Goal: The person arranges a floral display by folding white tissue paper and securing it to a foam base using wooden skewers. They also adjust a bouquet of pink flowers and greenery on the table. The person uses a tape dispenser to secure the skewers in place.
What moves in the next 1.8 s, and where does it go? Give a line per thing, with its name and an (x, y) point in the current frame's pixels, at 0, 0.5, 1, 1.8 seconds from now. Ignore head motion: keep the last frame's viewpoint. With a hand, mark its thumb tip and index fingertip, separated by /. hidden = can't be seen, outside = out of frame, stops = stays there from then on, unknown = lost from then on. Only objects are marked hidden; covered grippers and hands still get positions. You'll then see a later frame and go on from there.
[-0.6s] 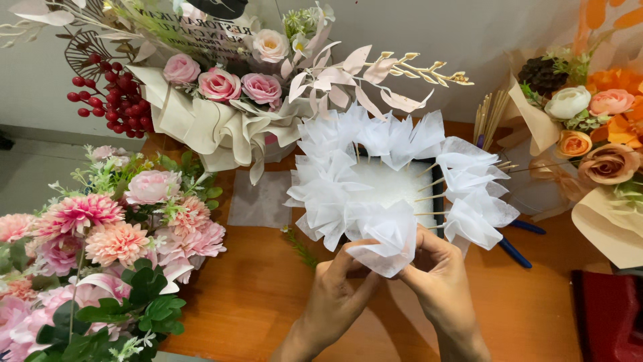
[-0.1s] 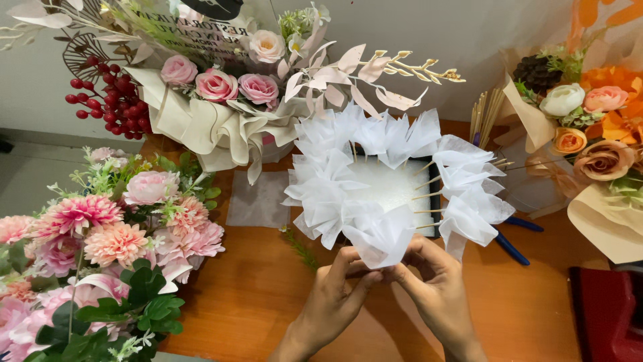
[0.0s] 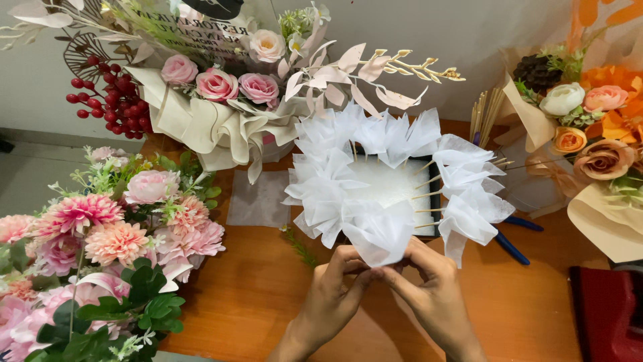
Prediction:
folded white tissue on a wooden skewer: (381, 235) (464, 249) (406, 191) (391, 237)
left hand: (376, 273)/(370, 259) (386, 232)/(399, 220) (344, 225)/(339, 223) (357, 220)/(357, 195)
right hand: (379, 267)/(382, 264) (454, 240)/(417, 219) (393, 222)/(397, 221) (387, 231)/(386, 217)

